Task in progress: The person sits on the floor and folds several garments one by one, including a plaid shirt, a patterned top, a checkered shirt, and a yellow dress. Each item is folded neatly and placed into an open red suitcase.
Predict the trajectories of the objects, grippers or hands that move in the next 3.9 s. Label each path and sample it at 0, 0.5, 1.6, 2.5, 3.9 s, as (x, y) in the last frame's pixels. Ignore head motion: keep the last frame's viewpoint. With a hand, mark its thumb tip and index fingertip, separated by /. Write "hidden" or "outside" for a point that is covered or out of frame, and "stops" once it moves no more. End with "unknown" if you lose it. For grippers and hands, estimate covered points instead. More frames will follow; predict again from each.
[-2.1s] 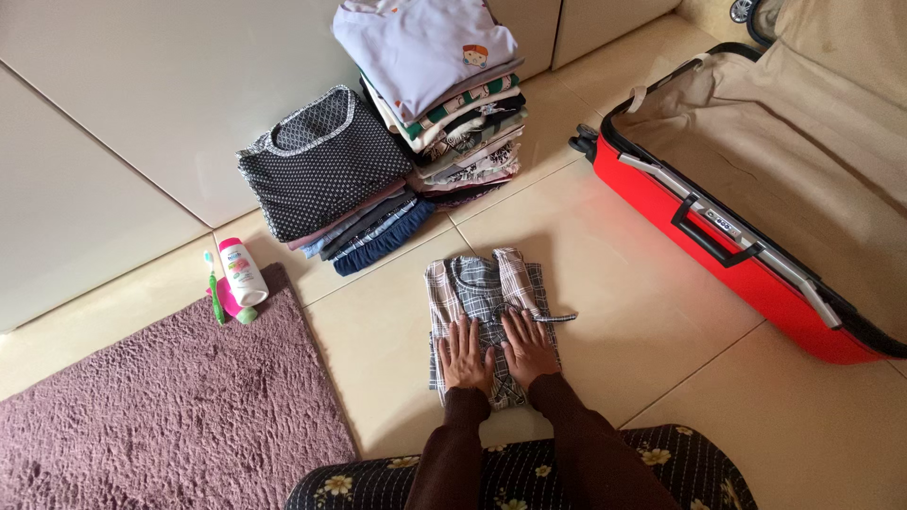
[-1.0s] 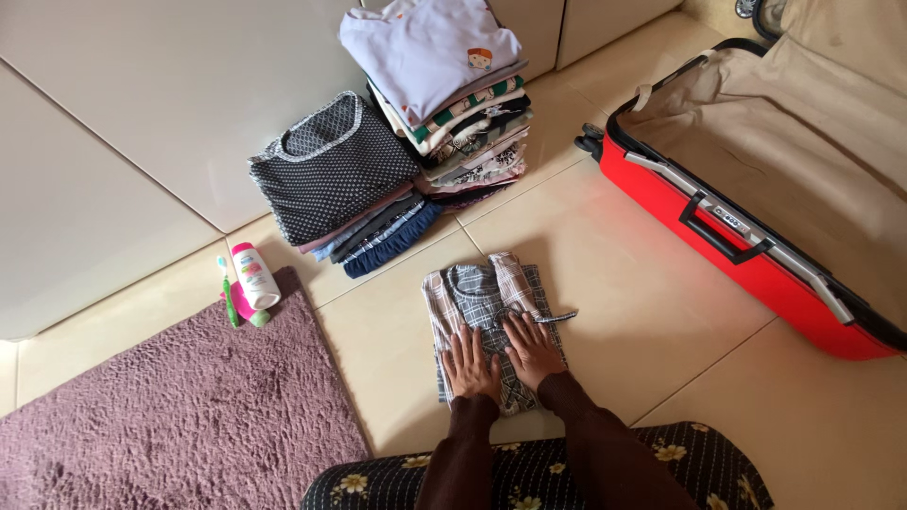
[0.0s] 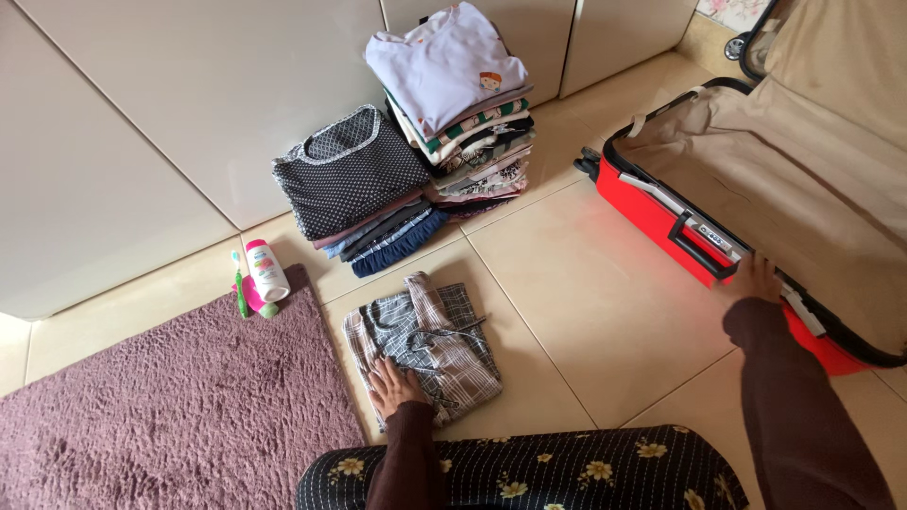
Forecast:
grey and brown plaid garment: (422, 350) (412, 339) (376, 365) (371, 368) (325, 412)
left hand: (408, 368)/(383, 356) (406, 378)/(385, 364) (344, 376)/(335, 371) (281, 355)/(272, 351) (288, 411)/(289, 398)
right hand: (709, 279)/(748, 246) (385, 401)/(383, 404) (357, 431)/(357, 412) (402, 368)/(409, 318) (379, 366)/(383, 355)

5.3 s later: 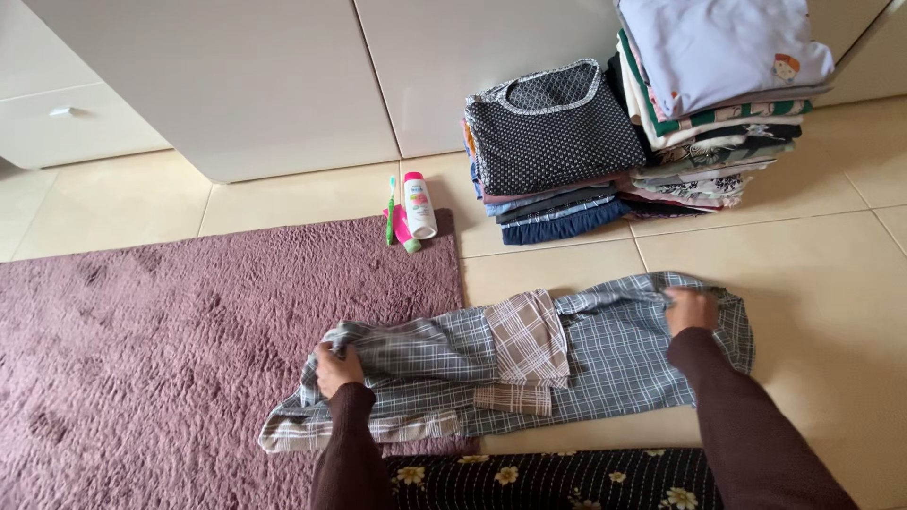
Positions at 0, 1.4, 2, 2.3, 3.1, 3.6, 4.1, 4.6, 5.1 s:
grey and brown plaid garment: (513, 363) (517, 366) (518, 358) (516, 350) (527, 357) (500, 343) (480, 330) (484, 332) (508, 322)
left hand: (347, 346)/(333, 351) (359, 367)/(299, 369) (449, 372)/(388, 346) (436, 365)/(386, 344) (364, 375)/(341, 365) (303, 274)/(310, 259) (382, 330)/(344, 314) (433, 335)/(389, 336) (459, 311)/(447, 343)
right hand: (674, 298)/(665, 289) (567, 333)/(580, 311) (550, 348)/(552, 308) (549, 340)/(554, 303) (553, 347)/(562, 288) (515, 343)/(527, 322) (514, 331)/(527, 311) (627, 378)/(657, 341) (714, 371)/(725, 367)

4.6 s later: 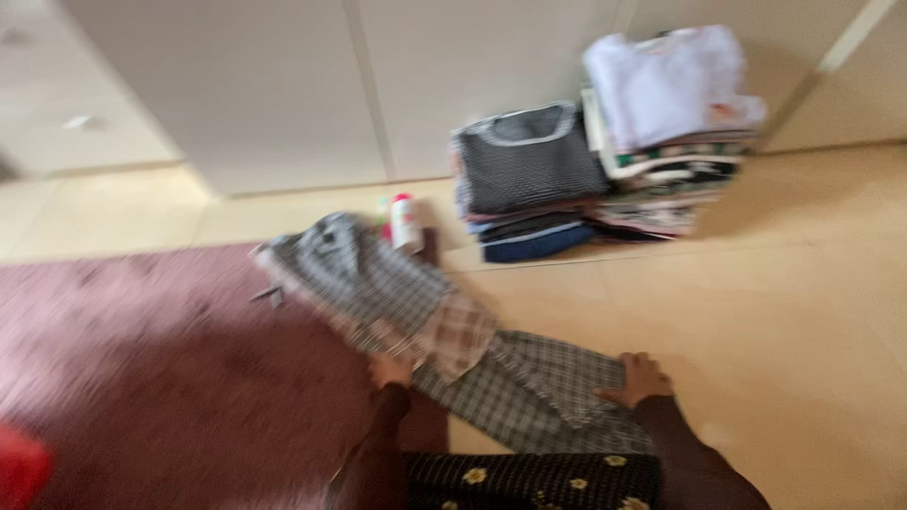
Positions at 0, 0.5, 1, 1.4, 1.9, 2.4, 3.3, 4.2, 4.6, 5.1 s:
grey and brown plaid garment: (461, 347) (482, 336) (521, 342) (525, 341) (557, 344) (604, 354) (543, 342) (468, 335) (482, 325) (454, 336)
left hand: (412, 350)/(370, 352) (436, 326)/(425, 356) (501, 346)/(490, 361) (532, 374)/(525, 385) (582, 380)/(574, 386) (528, 340)/(543, 349) (473, 329)/(453, 343) (517, 458)/(486, 420) (499, 424)/(492, 419) (496, 433)/(487, 422)
right hand: (595, 391)/(624, 355) (675, 382)/(687, 380) (757, 446)/(798, 446) (720, 404)/(766, 438) (779, 374)/(761, 374) (703, 316)/(706, 312) (626, 381)/(656, 374) (528, 414)/(517, 408) (530, 396)/(522, 393) (534, 392)/(530, 382)

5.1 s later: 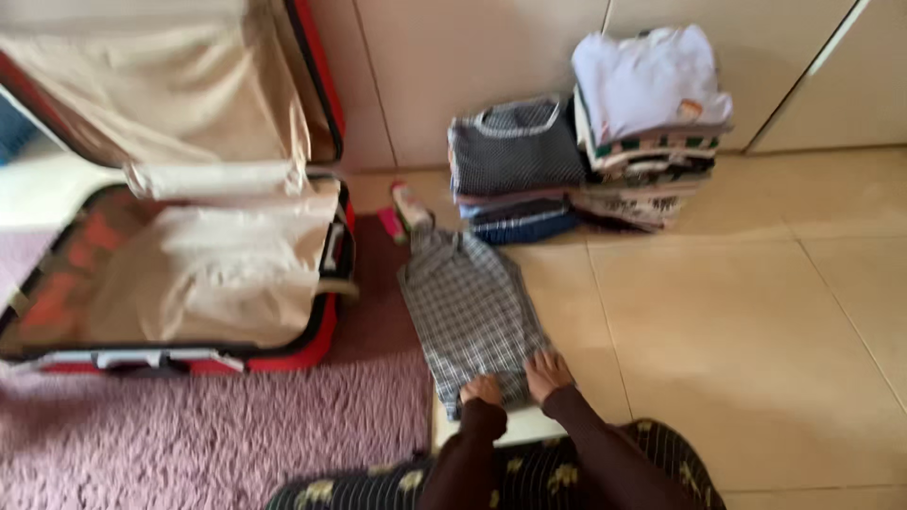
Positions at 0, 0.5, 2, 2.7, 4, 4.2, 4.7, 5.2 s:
grey and brown plaid garment: (472, 315) (489, 326) (490, 344) (497, 347) (503, 335) (502, 337) (505, 340) (505, 347)
left hand: (494, 410)/(488, 399) (470, 410)/(471, 394) (489, 421)/(488, 386) (493, 441)/(505, 406) (489, 390)/(491, 376) (489, 382)/(490, 378) (498, 412)/(483, 369) (496, 395)/(479, 378)
right hand: (537, 380)/(535, 370) (519, 411)/(505, 393) (515, 424)/(510, 393) (550, 359)/(558, 366) (516, 399)/(526, 369) (510, 410)/(528, 380) (510, 384)/(529, 380) (505, 391)/(515, 364)

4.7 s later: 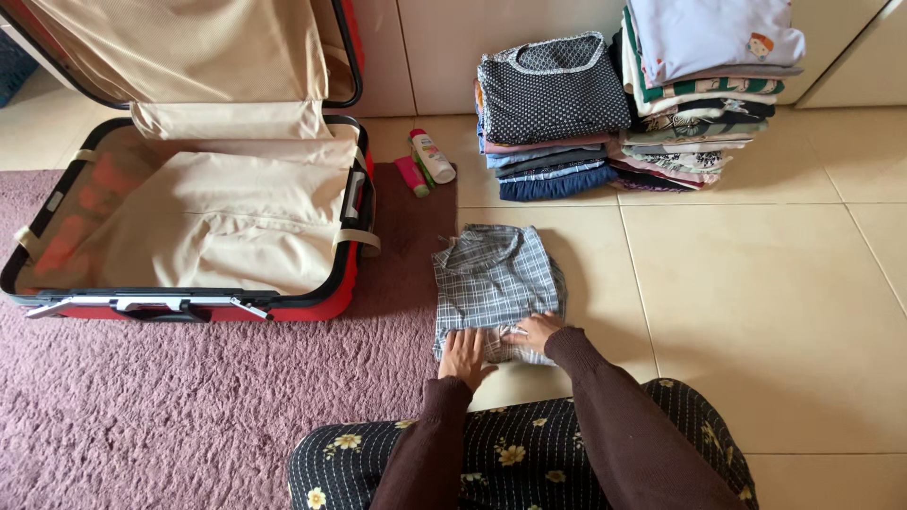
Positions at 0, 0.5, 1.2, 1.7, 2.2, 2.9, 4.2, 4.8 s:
grey and brown plaid garment: (497, 295) (498, 302) (495, 300) (501, 309) (502, 312) (507, 311) (500, 302) (503, 306)
left hand: (496, 367)/(477, 326) (492, 351)/(473, 335) (487, 370)/(480, 325) (471, 348)/(477, 323) (471, 363)/(476, 326) (485, 306)/(499, 280) (466, 342)/(475, 293) (473, 326)/(485, 287)
right hand: (505, 339)/(523, 333) (501, 346)/(510, 318) (518, 345)/(503, 316) (504, 362)/(510, 328) (507, 361)/(505, 331) (524, 361)/(508, 327) (507, 317)/(504, 296) (506, 345)/(507, 289)

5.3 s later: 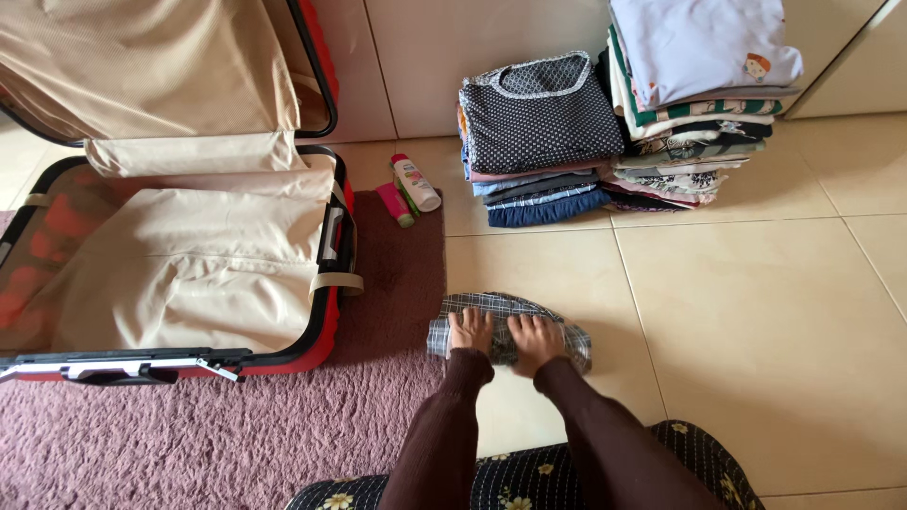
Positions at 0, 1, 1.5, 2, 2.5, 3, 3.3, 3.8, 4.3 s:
grey and brown plaid garment: (506, 334) (508, 351) (489, 342) (487, 374) (414, 390) (313, 415) (288, 384) (266, 380) (251, 249)
left hand: (475, 368)/(481, 315) (481, 370)/(485, 320) (494, 364)/(459, 362) (489, 355)/(484, 353) (407, 368)/(407, 356) (293, 393)/(312, 373) (249, 367)/(218, 364) (277, 376)/(208, 310) (261, 245)/(219, 208)
right hand: (520, 353)/(510, 312) (518, 387)/(515, 322) (500, 374)/(521, 331) (492, 407)/(511, 363) (426, 413)/(428, 348) (311, 429)/(310, 386) (282, 398)/(292, 351) (268, 395)/(276, 332) (246, 270)/(263, 215)

